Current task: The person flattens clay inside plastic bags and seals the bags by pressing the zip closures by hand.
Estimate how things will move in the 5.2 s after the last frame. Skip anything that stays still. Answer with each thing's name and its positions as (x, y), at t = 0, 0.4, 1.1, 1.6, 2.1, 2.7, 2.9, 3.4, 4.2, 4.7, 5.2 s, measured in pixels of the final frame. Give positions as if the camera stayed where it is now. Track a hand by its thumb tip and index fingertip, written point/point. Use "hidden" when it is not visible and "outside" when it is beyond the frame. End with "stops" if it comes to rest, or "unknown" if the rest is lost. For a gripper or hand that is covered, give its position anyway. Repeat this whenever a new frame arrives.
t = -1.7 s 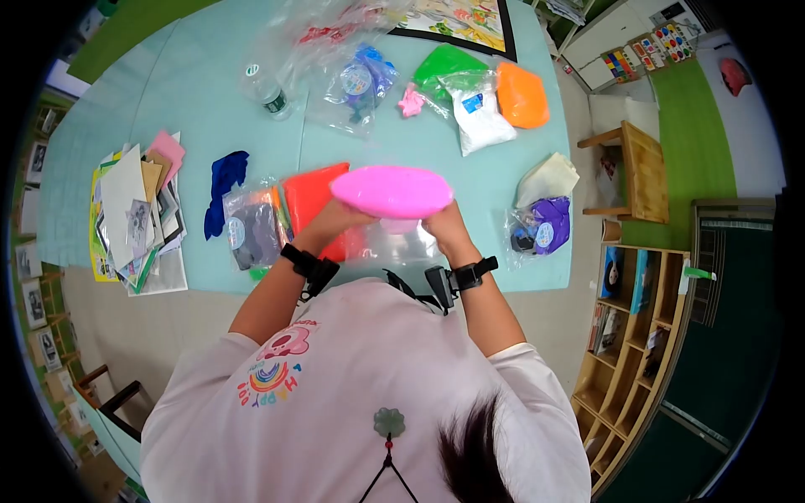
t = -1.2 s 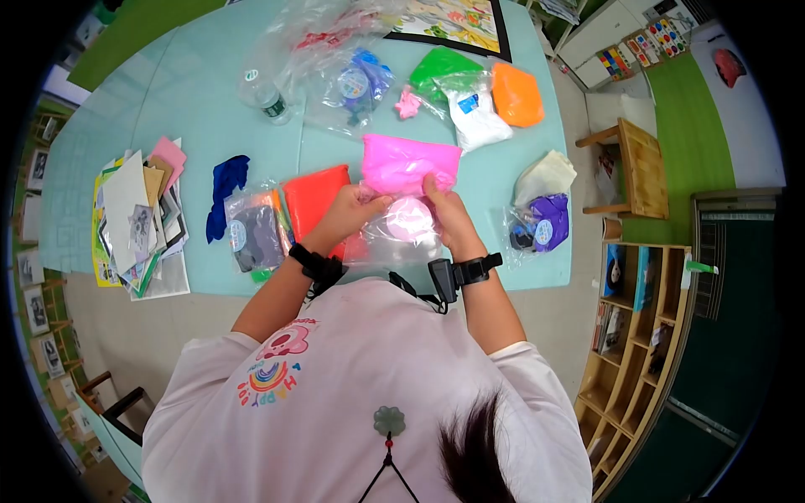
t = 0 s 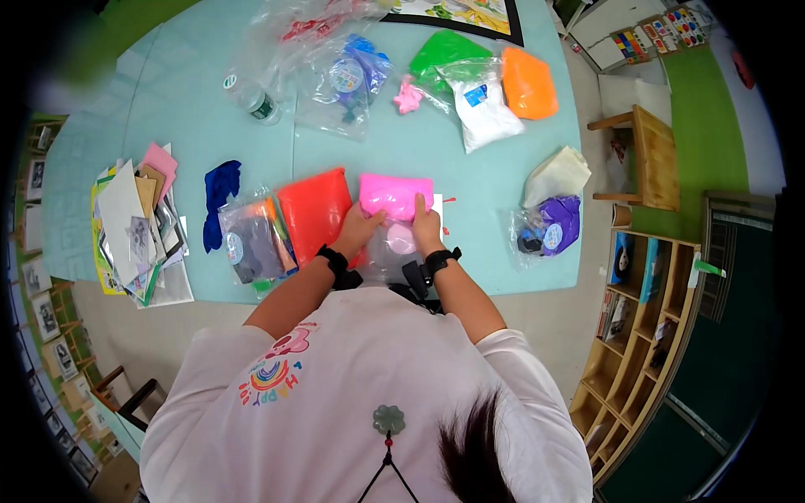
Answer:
clear zip bag of pink clay: (395, 214) (395, 209) (398, 192) (393, 215) (393, 211) (424, 203) (416, 203) (407, 209) (416, 193) (411, 211) (408, 211)
left hand: (384, 211)/(380, 207) (390, 162)/(385, 144) (398, 191)/(396, 177) (390, 186)/(388, 169) (391, 177)/(388, 160) (381, 190)/(382, 184) (372, 185)/(387, 186) (408, 192)/(407, 168) (414, 191)/(412, 172) (410, 214)/(413, 189) (402, 258)/(412, 230)
right hand: (417, 195)/(413, 215) (407, 170)/(420, 154) (402, 195)/(407, 175) (396, 190)/(404, 170) (403, 184)/(415, 163) (436, 208)/(438, 193) (387, 231)/(390, 217) (410, 189)/(414, 168) (420, 191)/(427, 168) (418, 200)/(428, 177) (423, 245)/(432, 221)

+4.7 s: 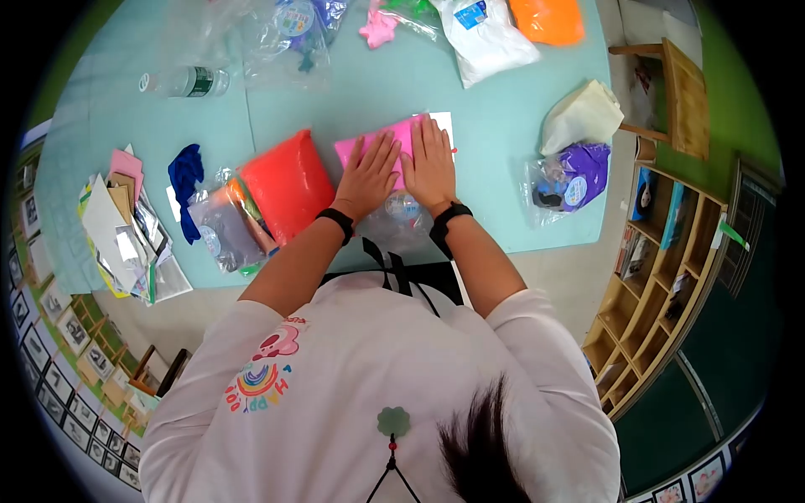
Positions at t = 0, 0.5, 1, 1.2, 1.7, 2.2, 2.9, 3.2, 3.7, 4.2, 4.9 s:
clear zip bag of pink clay: (395, 170) (392, 168) (393, 169) (390, 178) (338, 206) (331, 238) (371, 215) (346, 248) (340, 253) stops
left hand: (395, 173)/(395, 142) (392, 222)/(400, 189) (362, 251)/(382, 219) (359, 258)/(381, 223) (311, 239)/(300, 211) (260, 228)/(264, 216) (302, 207)/(300, 200) (320, 226)/(310, 216) (320, 237)/(315, 228) (320, 234)/(314, 225) (315, 227)/(309, 219)
right hand: (402, 155)/(412, 125) (414, 208)/(422, 178) (442, 224)/(449, 217) (434, 221)/(438, 212) (410, 220)/(395, 202) (397, 197)/(404, 193) (438, 204)/(455, 188) (336, 233)/(327, 222) (331, 230)/(326, 232) (337, 223)/(331, 225) (338, 238)/(326, 237)

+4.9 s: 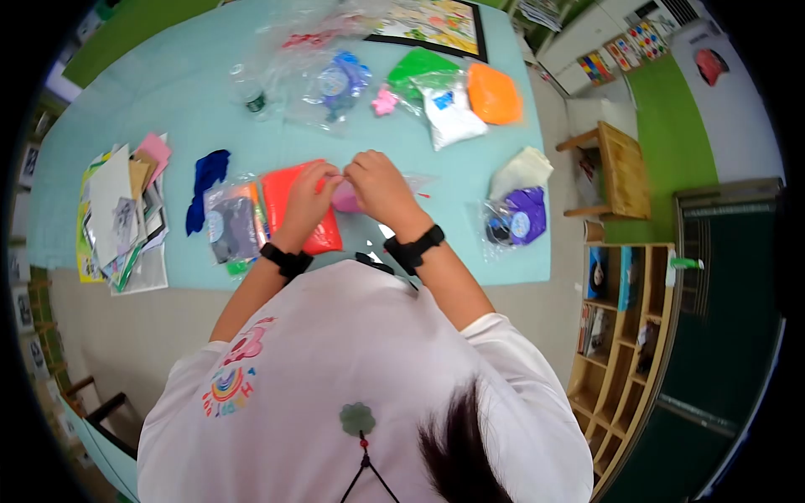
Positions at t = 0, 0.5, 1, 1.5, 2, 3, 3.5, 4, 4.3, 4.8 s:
clear zip bag of pink clay: (350, 197) (351, 195) (353, 197) (352, 202) (357, 200) (371, 200) (375, 202) (378, 198) (383, 197) (386, 198)
left hand: (339, 179)/(335, 175) (338, 180)/(336, 175) (344, 179)/(343, 175) (343, 185)/(343, 188) (352, 186)/(350, 184) (361, 186)/(358, 183) (370, 189)/(367, 185) (367, 187)/(367, 181) (372, 188)/(373, 177) (372, 184)/(374, 174)
right hand: (355, 184)/(349, 177) (363, 185)/(358, 182) (363, 186)/(361, 181) (351, 197)/(357, 190) (371, 190)/(369, 189) (387, 185)/(387, 182) (388, 187)/(387, 184) (395, 185)/(394, 182) (412, 187)/(413, 182) (415, 193)/(418, 186)

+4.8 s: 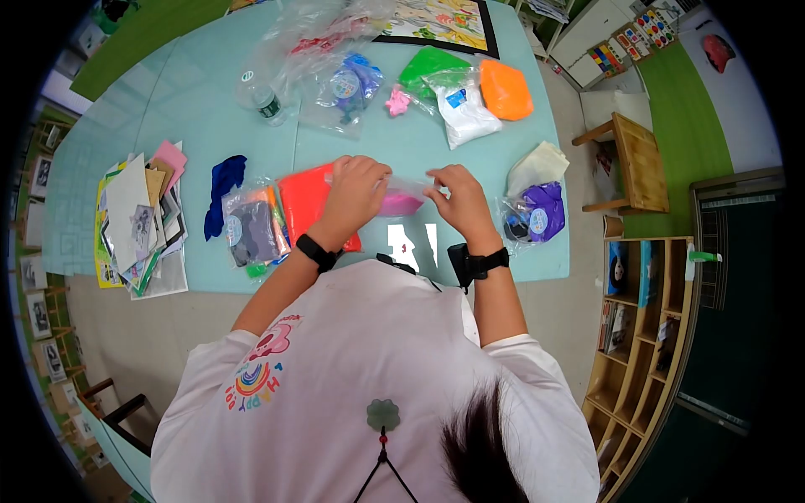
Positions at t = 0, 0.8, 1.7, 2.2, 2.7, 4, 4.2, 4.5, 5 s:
clear zip bag of pink clay: (401, 197) (405, 198) (400, 199) (396, 200) (398, 199) (390, 190) (378, 194) (384, 196) (387, 184)
left hand: (387, 185)/(388, 175) (404, 182)/(403, 179) (390, 184)/(387, 181) (392, 184)/(390, 181) (390, 183)/(390, 180) (348, 167)/(346, 167) (363, 174)/(361, 173) (348, 176)/(345, 173) (357, 184)/(355, 176)
right hand: (431, 192)/(433, 185) (443, 185)/(442, 182) (425, 188)/(422, 185) (406, 186)/(404, 183) (412, 185)/(412, 185) (435, 181)/(436, 169) (388, 186)/(385, 175) (417, 179)/(424, 179) (421, 186)/(422, 177)

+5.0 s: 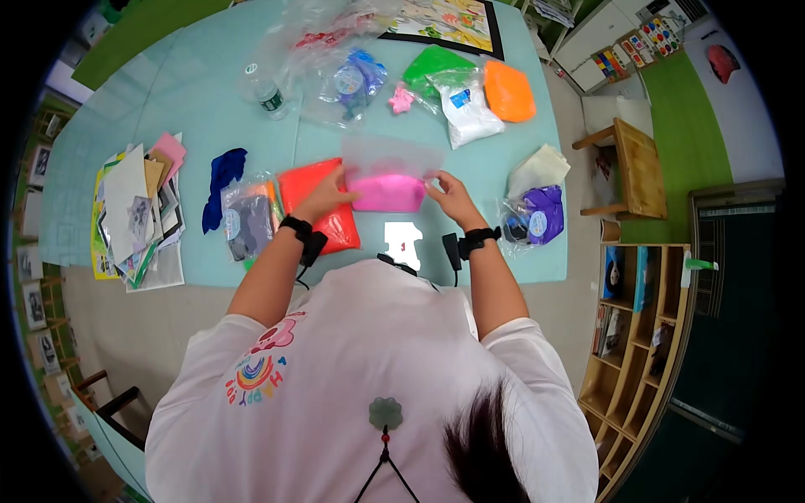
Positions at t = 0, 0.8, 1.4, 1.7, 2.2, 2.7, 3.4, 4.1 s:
clear zip bag of pink clay: (389, 182) (388, 212) (389, 202) (390, 205) (390, 202) (393, 213) stops
left hand: (359, 181)/(357, 172) (355, 208)/(347, 201) (390, 206)/(390, 187) (389, 210)/(388, 190) (390, 209)/(389, 188) (382, 197)/(384, 189) (387, 205)/(391, 213) (390, 194)/(390, 204)
right hand: (423, 185)/(424, 176) (415, 213)/(432, 210) (392, 210)/(395, 187) (393, 214)/(396, 192) (395, 213)/(396, 191) (403, 198)/(401, 198) (396, 211)/(401, 210) (398, 191)/(404, 188)

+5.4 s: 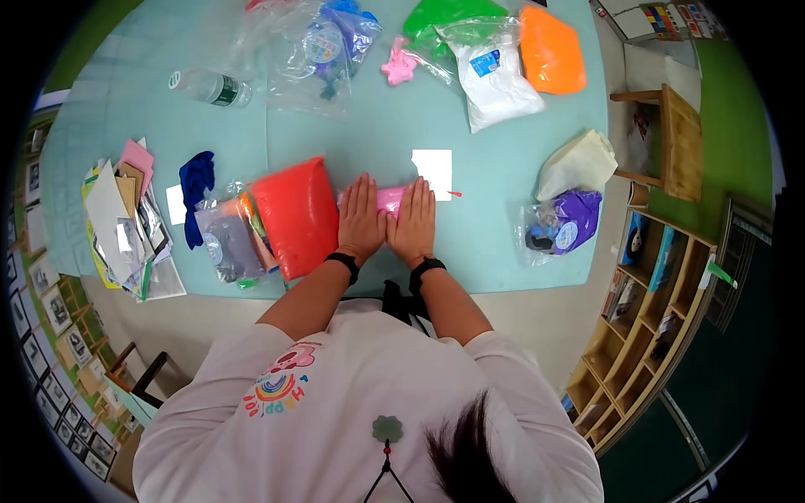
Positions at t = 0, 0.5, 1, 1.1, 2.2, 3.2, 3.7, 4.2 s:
clear zip bag of pink clay: (387, 205) (388, 202) (381, 224) (380, 225) (382, 241) (364, 238) (376, 231) (378, 234)
left hand: (383, 209)/(372, 179) (383, 213)/(371, 181) (373, 209)/(367, 196) (370, 212)/(362, 202) (358, 243)/(355, 234) (342, 234)/(341, 230) (334, 234)/(332, 229) (321, 219)/(317, 198)
right hand: (389, 212)/(411, 183) (389, 212)/(410, 182) (390, 209)/(392, 192) (387, 210)/(388, 201) (373, 236)/(370, 231) (384, 222)/(383, 219) (413, 221)/(414, 218) (442, 204)/(448, 192)

